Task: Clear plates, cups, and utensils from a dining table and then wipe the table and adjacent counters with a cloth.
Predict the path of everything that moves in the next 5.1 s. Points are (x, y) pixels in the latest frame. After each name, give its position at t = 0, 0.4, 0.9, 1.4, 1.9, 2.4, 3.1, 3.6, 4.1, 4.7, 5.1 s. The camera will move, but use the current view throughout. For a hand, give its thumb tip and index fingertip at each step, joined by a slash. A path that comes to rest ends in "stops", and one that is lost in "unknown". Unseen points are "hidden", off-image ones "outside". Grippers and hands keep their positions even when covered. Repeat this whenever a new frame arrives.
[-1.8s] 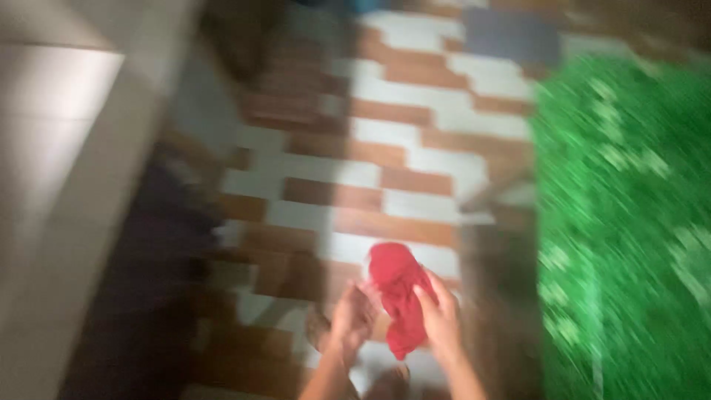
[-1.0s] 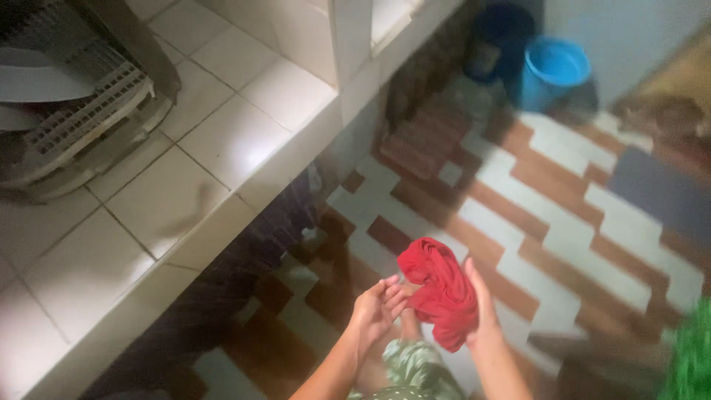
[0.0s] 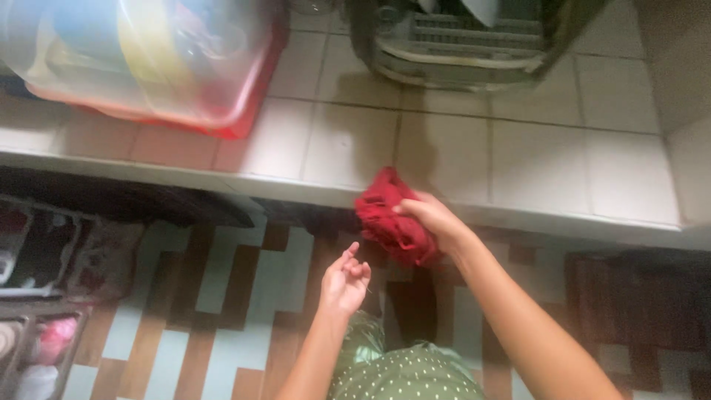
red cloth: (394, 219) (310, 142) (555, 172) (449, 153) (670, 201) (586, 134) (630, 36) (680, 187) (540, 149) (614, 156) (459, 190)
left hand: (346, 254)/(356, 249) (308, 214)/(316, 211) (358, 190)/(369, 190) (419, 184)/(429, 181) (480, 176)/(486, 175) (503, 152)/(509, 151) (535, 118)/(536, 118) (504, 158)/(514, 158) (458, 182)/(466, 178) (447, 192)/(452, 187) (388, 211)/(392, 203)
right hand: (397, 210)/(389, 203) (286, 170)/(279, 123) (538, 181)/(551, 158) (428, 181)/(420, 148) (652, 192)/(664, 178) (557, 146)/(552, 128) (592, 39)/(598, 23) (647, 173)/(656, 163) (506, 165)/(511, 140) (614, 150)/(615, 139) (435, 203)/(427, 188)

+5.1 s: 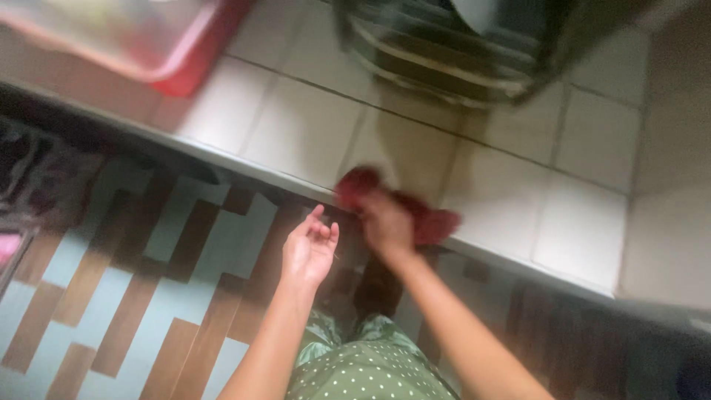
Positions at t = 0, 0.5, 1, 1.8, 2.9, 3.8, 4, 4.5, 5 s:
red cloth: (392, 208) (309, 148) (206, 111) (257, 75) (246, 50) (8, 88) outside outside outside
left hand: (312, 214)/(321, 206) (173, 224)/(184, 216) (133, 189)/(143, 183) (190, 133)/(202, 130) (154, 159)/(163, 155) outside outside outside outside
right hand: (364, 215)/(361, 198) (295, 138)/(321, 111) (222, 103)/(217, 77) (267, 62)/(272, 35) (220, 98)/(206, 78) (16, 96)/(2, 70) outside outside outside

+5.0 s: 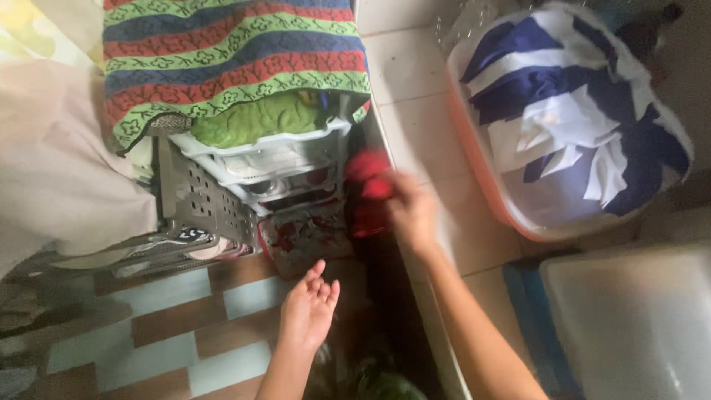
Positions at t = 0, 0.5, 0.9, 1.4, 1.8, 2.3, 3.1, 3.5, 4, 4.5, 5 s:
red cloth: (370, 194) (395, 114) (409, 114) (418, 111) (420, 82) (389, 71) (428, 157) (388, 184) (394, 177) (420, 114) (375, 79)
left hand: (313, 271)/(322, 262) (315, 177)/(325, 177) (332, 157)/(342, 159) (352, 144)/(361, 147) (344, 135)/(355, 138) (335, 140)/(344, 143) (367, 142)/(375, 145) (375, 153)/(385, 156) (376, 165)/(386, 166) (348, 136)/(356, 138) (332, 126)/(343, 129)
right hand: (396, 201)/(389, 170) (402, 116)/(399, 94) (417, 121)/(420, 92) (415, 112)/(436, 85) (422, 80)/(443, 58) (397, 69)/(388, 69) (442, 167)/(440, 145) (397, 184)/(396, 166) (403, 189)/(403, 166) (411, 118)/(413, 99) (372, 55)/(360, 47)

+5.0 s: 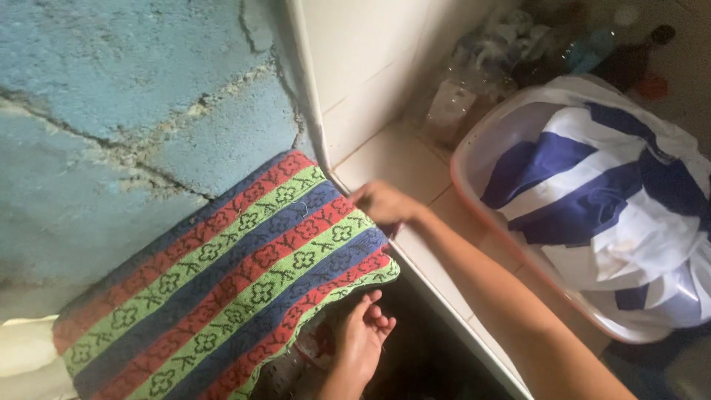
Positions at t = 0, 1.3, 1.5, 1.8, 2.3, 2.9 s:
red cloth: (383, 226) outside outside outside outside outside
left hand: (364, 301)/(376, 296) (537, 368)/(548, 374) outside outside outside outside
right hand: (369, 204)/(350, 195) outside outside outside outside outside

